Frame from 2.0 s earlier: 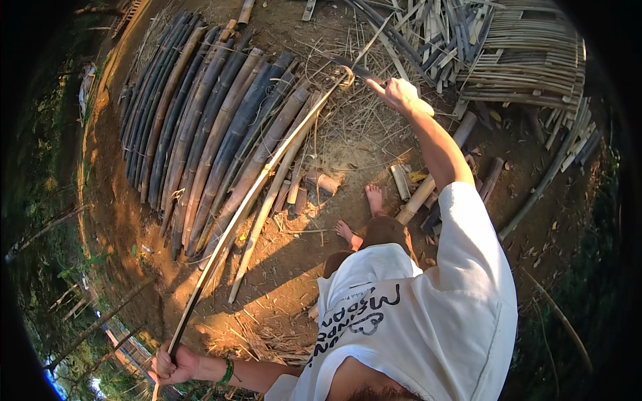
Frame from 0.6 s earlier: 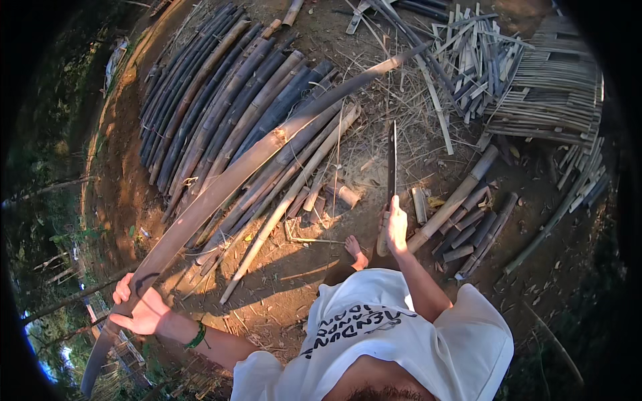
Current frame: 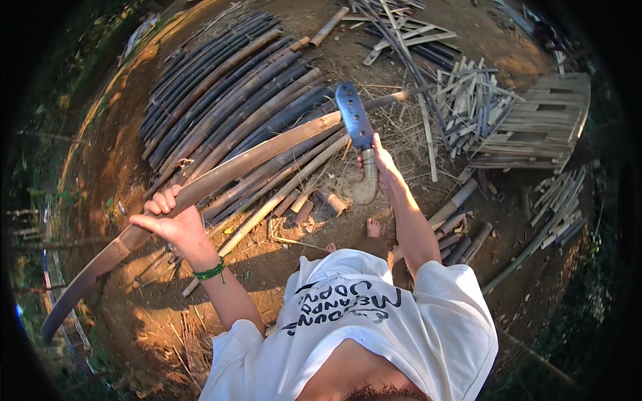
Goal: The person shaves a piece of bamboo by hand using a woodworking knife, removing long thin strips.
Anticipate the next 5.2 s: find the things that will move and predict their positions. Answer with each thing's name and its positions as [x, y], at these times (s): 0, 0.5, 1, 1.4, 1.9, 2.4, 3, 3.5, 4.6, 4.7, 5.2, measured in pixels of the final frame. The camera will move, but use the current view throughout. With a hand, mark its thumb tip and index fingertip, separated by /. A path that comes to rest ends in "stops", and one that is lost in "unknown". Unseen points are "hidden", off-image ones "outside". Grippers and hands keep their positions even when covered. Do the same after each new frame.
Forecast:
long split bamboo slat: [251, 160] [234, 226] [237, 244] [238, 264] [273, 244] [273, 224] [194, 279] [158, 294] [152, 287] stops
wooden-handled knife with holes in the blade: [362, 140] [369, 150] [306, 185] [318, 194] [346, 220] [398, 252] [281, 255] [243, 270] [233, 272] [243, 264] [229, 281]
left hand: [130, 220]/[160, 214] [173, 255]/[192, 246] [194, 268]/[208, 254] [172, 367]/[164, 321] [154, 352]/[161, 341] [141, 347]/[145, 328] [125, 328]/[137, 328] [119, 312]/[135, 317] [114, 302]/[125, 307] stops
right hand: [377, 134]/[363, 151] [366, 157]/[368, 163] [306, 190]/[307, 196] [311, 196]/[313, 201] [340, 228]/[345, 231] [391, 267]/[397, 262] [288, 265]/[289, 269] [246, 281]/[251, 276] [239, 285]/[245, 282] [243, 280]/[247, 277] [236, 292]/[241, 285]

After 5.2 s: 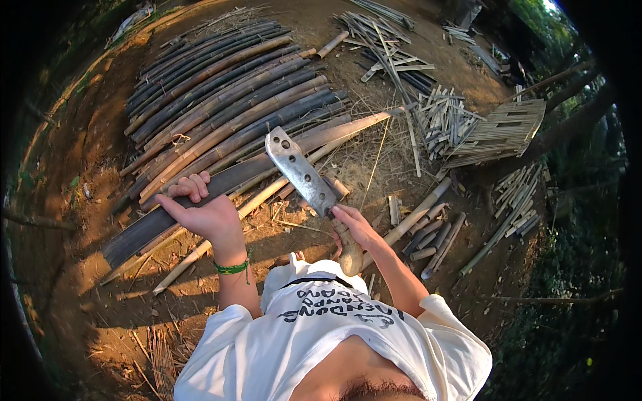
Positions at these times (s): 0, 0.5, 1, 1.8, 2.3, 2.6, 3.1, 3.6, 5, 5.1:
long split bamboo slat: [269, 160] [278, 156] [278, 156] [285, 156] [295, 157] [302, 160] [297, 171] [296, 174] [279, 194] [279, 194]
wooden-handled knife with holes in the blade: [320, 197] [342, 180] [318, 206] [362, 200] [373, 215] [366, 176] [354, 156] [351, 158] [312, 178] [317, 176]
left hand: [157, 199]/[186, 199] [158, 196]/[184, 200] [162, 193]/[186, 194] [171, 195]/[195, 207] [181, 203]/[203, 215] [183, 212]/[207, 225] [170, 234]/[192, 247] [168, 236]/[189, 246] [229, 211]/[247, 183] [230, 209]/[251, 181]
right hand: [337, 203]/[329, 206] [344, 194]/[338, 200] [333, 215]/[326, 219] [364, 213]/[362, 218] [361, 237]/[368, 234] [350, 194]/[357, 190] [339, 160]/[346, 160] [335, 158]/[340, 159] [287, 196]/[300, 190] [297, 196]/[308, 190]

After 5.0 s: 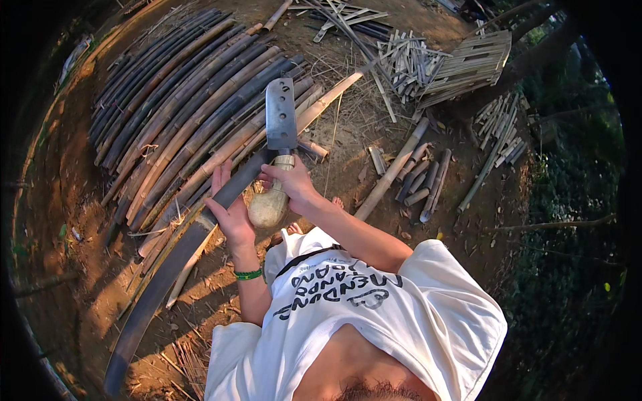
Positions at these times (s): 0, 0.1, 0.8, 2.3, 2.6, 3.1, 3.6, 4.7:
long split bamboo slat: [251, 168] [251, 168] [280, 123] [307, 102] [305, 100] [299, 99] [297, 102] [303, 101]
wooden-handled knife with holes in the blade: [281, 143] [286, 140] [354, 108] [358, 109] [360, 106] [367, 103] [356, 109] [369, 97]
left hand: [203, 201]/[216, 167] [204, 199]/[219, 164] [152, 179]/[189, 185] [198, 125]/[234, 138] [192, 123]/[229, 135] [178, 122]/[215, 132] [173, 124]/[211, 133] [193, 123]/[226, 137]
right hand: [260, 169]/[272, 159] [270, 165]/[281, 157] [355, 127]/[357, 125] [370, 129]/[368, 125] [369, 125]/[366, 121] [372, 121]/[372, 120] [365, 127]/[365, 126] [372, 116]/[370, 113]

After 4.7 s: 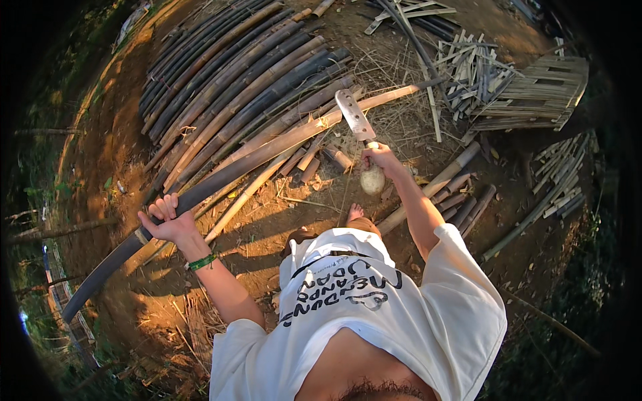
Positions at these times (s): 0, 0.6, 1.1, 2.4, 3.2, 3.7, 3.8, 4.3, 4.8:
long split bamboo slat: [249, 162] [246, 164] [240, 165] [237, 169] [235, 155] [246, 144] [247, 151] [241, 140] [254, 117]
wooden-handled knife with holes in the blade: [364, 134] [346, 145] [357, 146] [348, 140] [400, 157] [383, 164] [355, 154] [275, 174] [320, 135]
left hand: [139, 212]/[162, 221] [136, 215]/[160, 223] [138, 211]/[155, 214] [143, 212]/[161, 218] [139, 226]/[141, 213] [119, 230]/[161, 199] [125, 234]/[168, 206] [142, 230]/[171, 187] [124, 234]/[155, 182]
right hand: [361, 160]/[363, 155] [357, 171]/[355, 164] [356, 172]/[357, 167] [348, 167]/[349, 162] [383, 170]/[389, 171] [356, 190]/[365, 192] [335, 193]/[348, 196] [298, 202]/[309, 196] [343, 154]/[352, 148]

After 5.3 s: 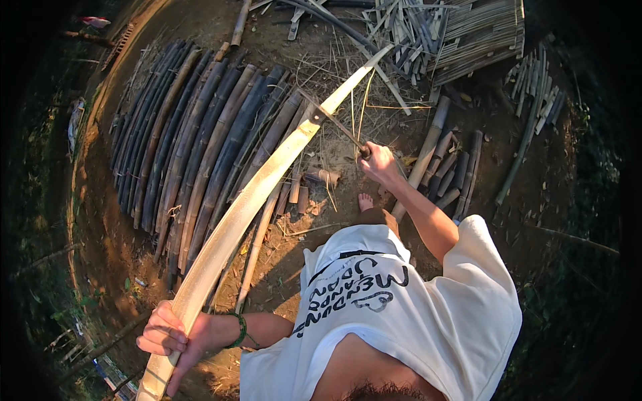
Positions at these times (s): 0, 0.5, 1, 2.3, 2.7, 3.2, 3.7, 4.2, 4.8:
long split bamboo slat: [256, 192] [257, 199] [270, 188] [304, 127] [293, 139] [265, 150] [230, 202] [226, 213] [253, 162]
wooden-handled knife with holes in the blade: [346, 133] [300, 187] [332, 141] [359, 98] [368, 129] [387, 146] [321, 170] [316, 169] [375, 99]
left hand: [178, 396]/[165, 345] [174, 393]/[177, 351] outside/[181, 352] [136, 378]/[143, 348] [115, 374]/[131, 345] [133, 350]/[134, 314] [135, 369]/[136, 354] [128, 369]/[137, 368] [111, 361]/[116, 346]
right hand: [360, 160]/[365, 149] [345, 189]/[353, 177] [357, 156]/[365, 149] [380, 98]/[381, 93] [374, 142]/[376, 139] [378, 164]/[382, 168] [345, 190]/[357, 181] [340, 186]/[348, 179] [381, 115]/[385, 113]

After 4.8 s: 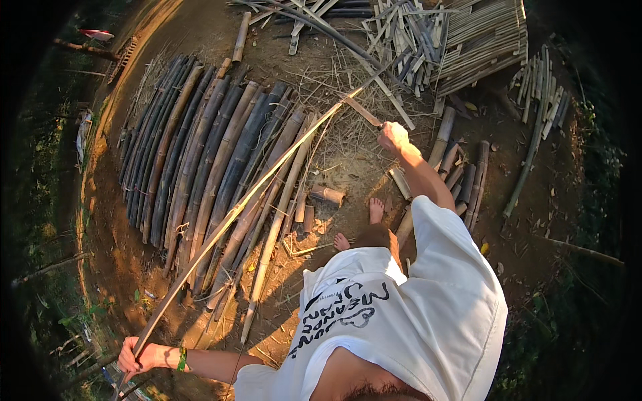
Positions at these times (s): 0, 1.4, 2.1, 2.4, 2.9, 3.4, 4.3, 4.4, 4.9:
long split bamboo slat: [251, 193] [213, 282] [221, 300] [216, 313] [198, 270] [191, 199] [201, 240] [204, 237] [206, 230]
wooden-handled knife with holes in the blade: [373, 119] [305, 166] [258, 245] [266, 250] [371, 140] [348, 229] [284, 190] [333, 167] [314, 187]
left hand: [122, 383]/[127, 370] [159, 393]/[160, 377] [187, 342]/[203, 330] [171, 359]/[185, 342] [150, 330]/[160, 291] [91, 252]/[100, 220] [118, 299]/[149, 268] [119, 295]/[149, 266] [131, 315]/[142, 265]
right hand: [380, 136]/[385, 134] [290, 165]/[299, 164] [255, 271]/[260, 264] [283, 274]/[290, 261] [344, 164]/[354, 165] [357, 253]/[367, 246] [310, 213]/[315, 197] [345, 193]/[352, 184] [327, 216]/[334, 204]

